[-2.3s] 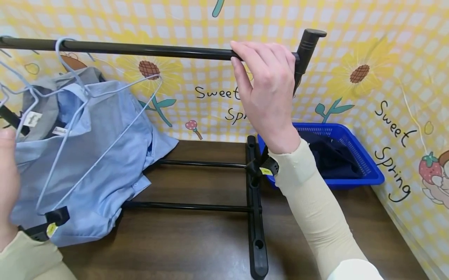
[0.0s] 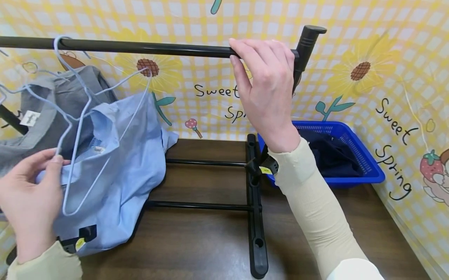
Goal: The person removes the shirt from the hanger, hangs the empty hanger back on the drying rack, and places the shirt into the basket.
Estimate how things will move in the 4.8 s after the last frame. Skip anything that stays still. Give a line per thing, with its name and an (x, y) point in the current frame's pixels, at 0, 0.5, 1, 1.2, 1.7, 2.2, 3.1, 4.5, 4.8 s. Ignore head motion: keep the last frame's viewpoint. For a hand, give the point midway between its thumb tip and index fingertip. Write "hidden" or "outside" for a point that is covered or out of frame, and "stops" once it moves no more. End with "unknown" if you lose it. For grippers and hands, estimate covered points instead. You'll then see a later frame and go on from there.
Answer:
light blue shirt: (116, 175) (126, 179) (136, 177) (146, 180) (162, 181) (178, 192) (216, 220) stops
light blue wire hanger: (72, 126) (113, 152) (129, 157) (140, 157) (160, 159) (175, 169) (215, 181) (221, 179) (224, 179)
left hand: (52, 153) (98, 168) (114, 169) (124, 167) (140, 170) (148, 182) (185, 178) (193, 173) (196, 174)
right hand: (223, 48) (223, 48) (223, 49) (225, 65) (207, 142) (205, 181) (256, 200) (240, 174) (236, 178)

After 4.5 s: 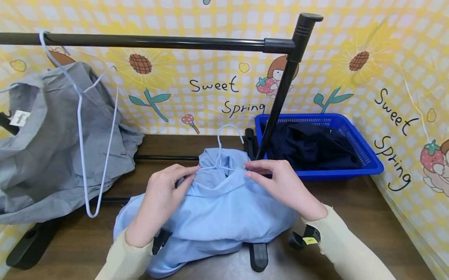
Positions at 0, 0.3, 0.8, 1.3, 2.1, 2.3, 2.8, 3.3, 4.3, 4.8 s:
light blue shirt: (214, 214) (214, 214) (214, 215) (214, 216) (218, 216) (218, 216) (223, 213) stops
light blue wire hanger: (218, 176) (221, 176) (226, 174) (226, 175) (236, 174) (240, 173) (251, 169) (253, 171) (261, 168) (263, 167)
left hand: (190, 171) (192, 171) (185, 172) (182, 177) (193, 180) (193, 179) (184, 183) (184, 186) (182, 196) (170, 196)
right hand: (238, 170) (234, 174) (238, 174) (239, 173) (232, 167) (235, 166) (249, 161) (251, 164) (258, 161) (259, 160)

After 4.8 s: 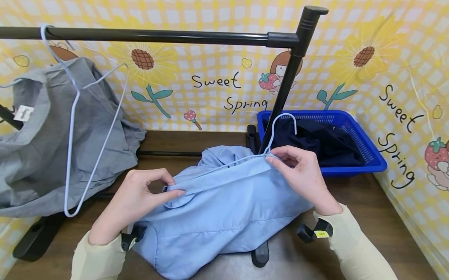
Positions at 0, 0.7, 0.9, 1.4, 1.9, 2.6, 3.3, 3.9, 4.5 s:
light blue shirt: (224, 210) (224, 209) (224, 209) (222, 210) (220, 211) (215, 216) stops
light blue wire hanger: (265, 163) (268, 160) (267, 159) (259, 162) (251, 167) (218, 165) (200, 177) (182, 174) (147, 169)
left hand: (172, 191) (172, 182) (172, 175) (186, 166) (196, 166) (167, 156) (194, 160) (178, 153) (139, 146)
right hand: (261, 156) (262, 153) (262, 152) (254, 155) (245, 161) (249, 170) (238, 176) (245, 179) (253, 177)

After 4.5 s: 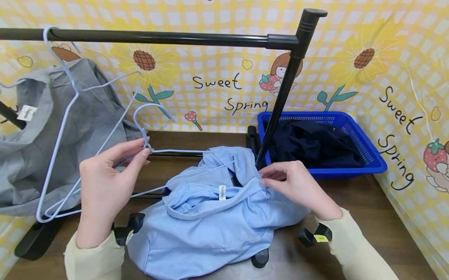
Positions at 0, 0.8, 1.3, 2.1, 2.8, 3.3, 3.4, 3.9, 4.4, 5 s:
light blue wire hanger: (149, 169) (144, 168) (137, 167) (103, 125) (114, 116) (114, 112) stops
left hand: (141, 146) (127, 145) (121, 145) (83, 93) (96, 76) (91, 76) (92, 76) (113, 79) (172, 125) (188, 195)
right hand: (253, 177) (241, 93) (200, 38) (194, 36) (195, 36) (195, 36) (195, 36) (198, 39) (216, 113) (228, 186)

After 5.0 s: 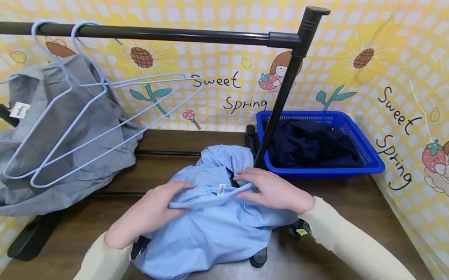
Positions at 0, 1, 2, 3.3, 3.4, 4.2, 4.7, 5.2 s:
light blue shirt: (214, 216) (214, 207) (213, 195) (345, 115) (335, 125) (314, 142) stops
left hand: (186, 195) (195, 206) (186, 189) (325, 118) (315, 122) (297, 147) (294, 146) (293, 154)
right hand: (227, 186) (218, 197) (216, 194) (365, 114) (351, 116) (303, 145) (299, 147) (307, 143)

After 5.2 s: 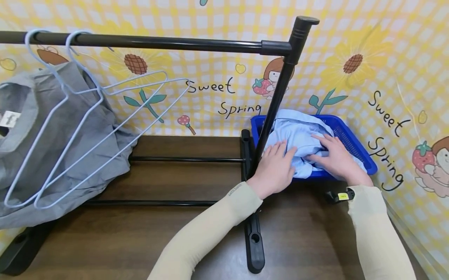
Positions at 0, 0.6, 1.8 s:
left hand: (288, 157) (282, 146) (145, 142)
right hand: (301, 145) (317, 107) (253, 73)

